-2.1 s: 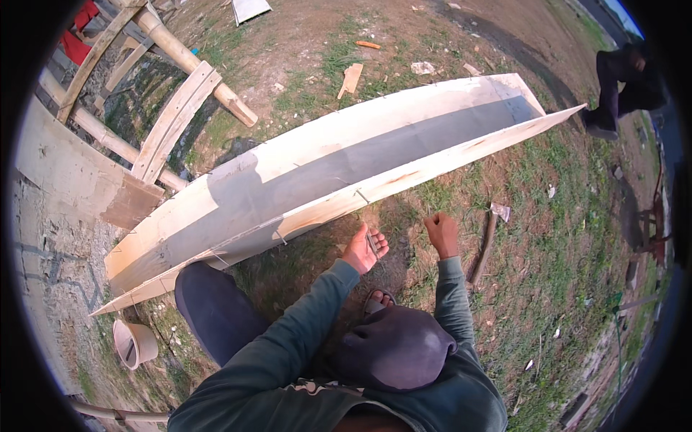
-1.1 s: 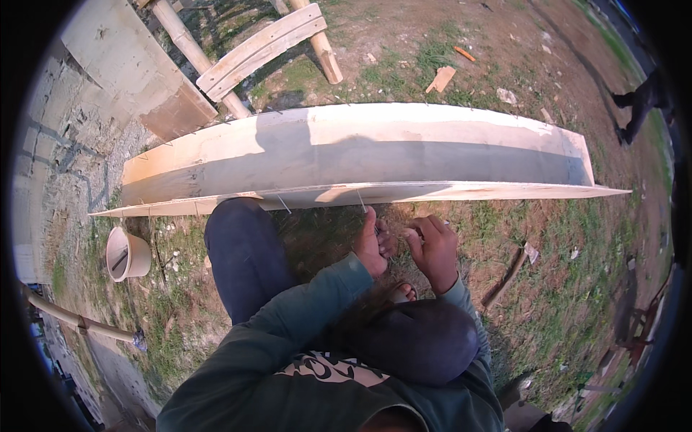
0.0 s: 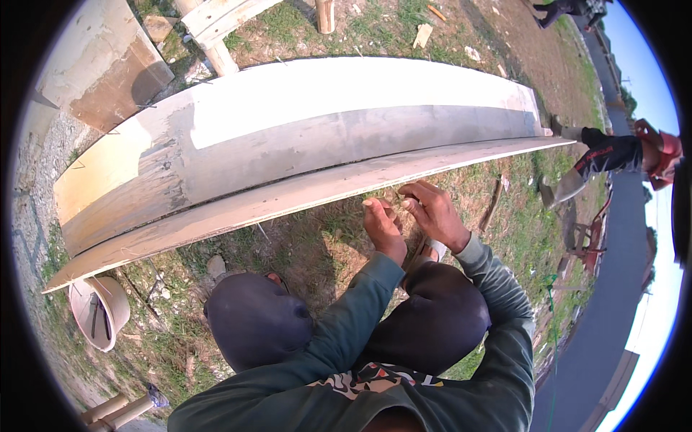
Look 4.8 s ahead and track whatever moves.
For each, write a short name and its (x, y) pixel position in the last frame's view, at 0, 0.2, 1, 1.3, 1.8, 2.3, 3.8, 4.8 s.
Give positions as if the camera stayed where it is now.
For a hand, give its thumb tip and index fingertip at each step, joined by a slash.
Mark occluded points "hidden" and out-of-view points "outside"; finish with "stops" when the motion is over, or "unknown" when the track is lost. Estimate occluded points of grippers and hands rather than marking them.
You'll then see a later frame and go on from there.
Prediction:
flat plywood panel: (330, 186) (330, 186) (330, 186) (330, 186) (330, 186) (330, 186) (194, 183) (195, 189)
handful of metal nails: hidden hidden (337, 191) (345, 192) (345, 209) (149, 293) (98, 273) (104, 297)
left hand: (366, 199)/(386, 205) (365, 193)/(370, 194) (352, 177)/(358, 181) (357, 177)/(367, 181) (325, 195)/(356, 193) (157, 296)/(157, 306) (105, 282)/(108, 281) (110, 303)/(114, 302)
right hand: (403, 200)/(407, 195) (397, 202)/(402, 204) (391, 193)/(397, 209) (391, 196)/(391, 216) (344, 225)/(354, 212) (281, 236)/(282, 231) (183, 216)/(188, 205) (183, 212)/(192, 200)

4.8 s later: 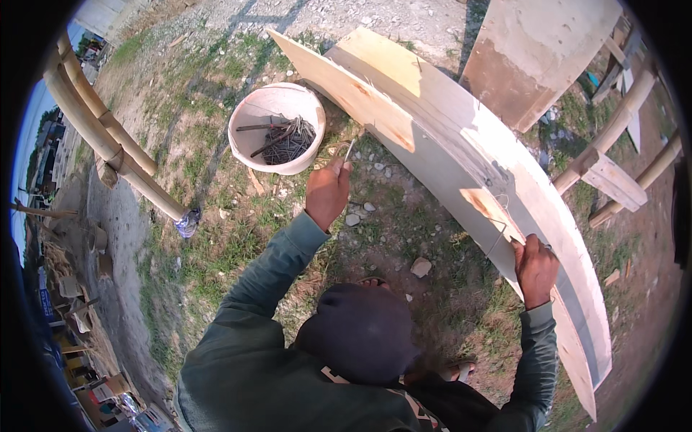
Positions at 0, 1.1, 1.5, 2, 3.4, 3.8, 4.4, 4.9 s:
flat plywood panel: (481, 216) (484, 222) (516, 270) (529, 282) (478, 222) stops
white plastic bucket of nails: (277, 129) (277, 129) (277, 129) (277, 129) (261, 144) (221, 206) (226, 197) (226, 197)
rebar crowbar: (326, 180) (326, 180) (326, 180) (326, 180) (326, 180) (326, 180) (326, 174) (363, 215)
handful of metal nails: (347, 154) (317, 133) hidden hidden hidden hidden hidden hidden
left hand: (348, 166)/(345, 169) (320, 145)/(317, 149) (500, 268)/(509, 249) (509, 257)/(507, 242) (252, 183)/(250, 179) (227, 248)/(221, 245) (321, 212)/(307, 205) (362, 231)/(356, 230)
right hand: (516, 243)/(530, 250) (516, 248)/(529, 254) (572, 339)/(566, 337) (535, 316)/(523, 318) (452, 276)/(456, 265) (428, 294)/(431, 287) (403, 282)/(406, 277) (366, 242)/(371, 245)

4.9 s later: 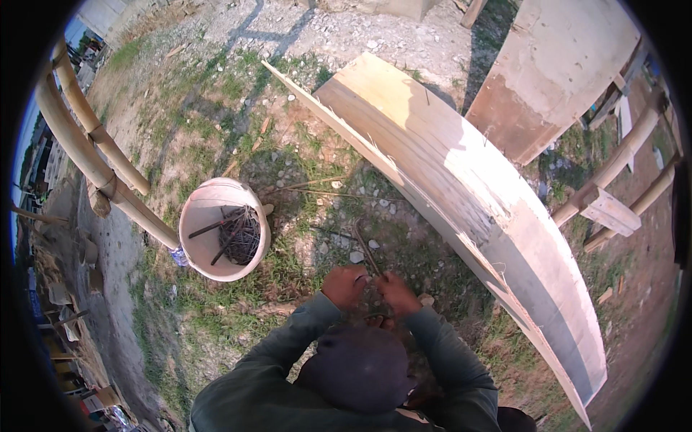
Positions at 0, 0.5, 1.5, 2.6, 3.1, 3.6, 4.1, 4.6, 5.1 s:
flat plywood panel: (476, 259) (476, 259) (453, 253) (439, 254) (447, 268) (437, 259) (433, 269) (479, 301) (478, 319)
rebar crowbar: (370, 257) (446, 221) (365, 118) (446, 176) (455, 214) (439, 212) (453, 198) (545, 311) (536, 336)
left hand: (368, 272)/(361, 270) (458, 265)/(467, 241) (417, 234)/(410, 207) (404, 233)/(402, 209) (396, 236)/(395, 211) (397, 238)/(393, 211) (392, 250)/(388, 224) (475, 307)/(487, 280) (442, 300)/(450, 292)
right hand: (371, 282)/(375, 283) (514, 323)/(494, 276) (381, 117)/(387, 120) (466, 163)/(462, 165) (480, 225)/(475, 224) (459, 224)/(456, 223) (479, 198)/(476, 197) (565, 304)/(564, 301) (542, 347)/(542, 346)

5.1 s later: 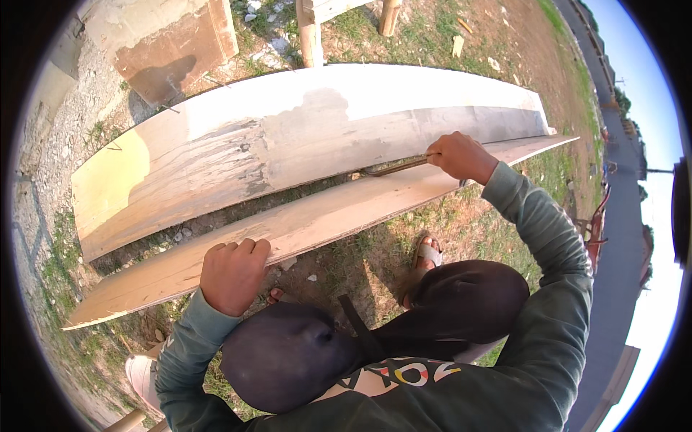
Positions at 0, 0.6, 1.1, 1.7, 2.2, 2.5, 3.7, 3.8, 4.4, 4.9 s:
flat plywood panel: (341, 211) (383, 201) (380, 201) (380, 214) (370, 219) (349, 220) (426, 189) stops
curved plywood panel with protruding nails: (308, 130) (308, 130) (308, 130) (308, 130) (308, 130) (308, 130) (340, 131) (339, 126) (346, 120) (341, 112)
rebar crowbar: (409, 163) (481, 127) (470, 126) (477, 152) (476, 166) (472, 173) (455, 184) (451, 185) (492, 172) (483, 172)
left hand: (267, 265)/(259, 257) (260, 292)/(256, 280) (259, 293)/(258, 282) (251, 285)/(254, 277) (272, 296)/(273, 280) (289, 300)/(285, 271) (310, 142)/(308, 133) (318, 141)/(316, 134) (333, 126)/(330, 125) (324, 113)/(325, 106)
right hand: (432, 161)/(432, 158) (490, 112)/(488, 105) (483, 110)/(482, 102) (488, 154)/(493, 155) (485, 175)/(492, 179) (485, 185)/(488, 187) (458, 204)/(457, 213) (454, 208)/(454, 214) (490, 186)/(485, 195) (479, 188)/(475, 191)

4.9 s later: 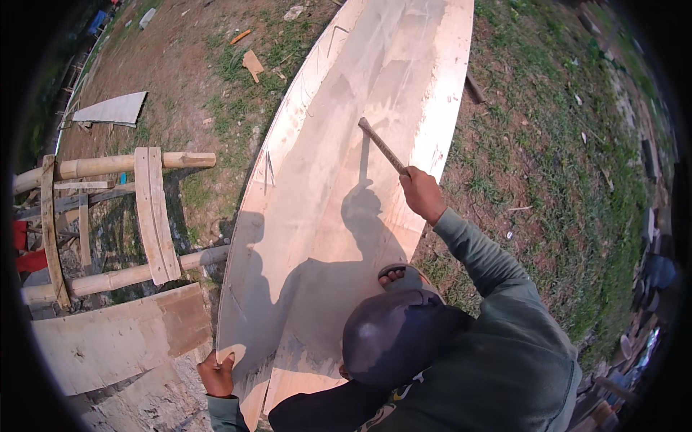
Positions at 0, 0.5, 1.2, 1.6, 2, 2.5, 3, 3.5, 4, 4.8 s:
curved plywood panel with protruding nails: (287, 205) (287, 203) (279, 195) (280, 192) (277, 188) (279, 185) (265, 188) (271, 186) (281, 194) (312, 167)
rebar crowbar: (387, 151) (384, 150) (406, 90) (398, 91) (418, 73) (414, 58) (411, 69) (413, 52) (410, 60) (421, 90)
left hand: (230, 357)/(228, 351) (235, 361)/(232, 353) (212, 368)/(206, 360) (220, 374)/(214, 365) (209, 382)/(204, 375) (218, 380)/(213, 372) (198, 391)/(187, 388) (205, 394)/(195, 396) (210, 388)/(204, 386) (278, 286)/(252, 268)
right hand: (399, 176)/(403, 177) (395, 175)/(398, 173) (415, 109)/(418, 114) (405, 109)/(407, 111) (426, 86)/(432, 94) (423, 68)/(426, 73) (425, 84)/(426, 87) (423, 57)/(423, 66) (421, 71)/(423, 77) (436, 95)/(444, 95)

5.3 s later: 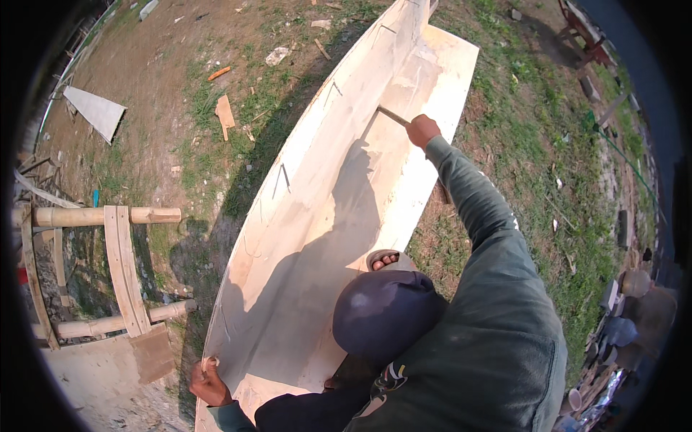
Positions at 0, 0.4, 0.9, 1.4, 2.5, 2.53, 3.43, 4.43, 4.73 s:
flat plywood panel: (341, 243) (341, 243) (341, 243) (341, 243) (341, 243) (341, 243) (341, 243) (341, 243) (320, 288)
curved plywood panel with protruding nails: (287, 211) (275, 208) (274, 205) (272, 206) (245, 191) (244, 189) (263, 173) (226, 179) (226, 179)
rebar crowbar: (398, 119) (393, 136) (405, 106) (402, 118) (423, 63) (425, 60) (426, 53) (433, 140) (436, 172)
left hand: (211, 358)/(210, 363) (182, 376)/(183, 384) (189, 377)/(188, 382) (175, 395)/(168, 395) (153, 401)/(136, 401) (153, 398)/(136, 399) (137, 359)/(129, 370) (228, 337)/(215, 330) (284, 323)/(265, 320)
right hand: (409, 128)/(416, 131) (398, 162)/(400, 160) (412, 115)/(415, 120) (408, 142)/(410, 142) (425, 78)/(426, 84) (429, 72)/(430, 77) (430, 59)/(429, 63) (446, 167)/(445, 179) (443, 213)/(453, 219)

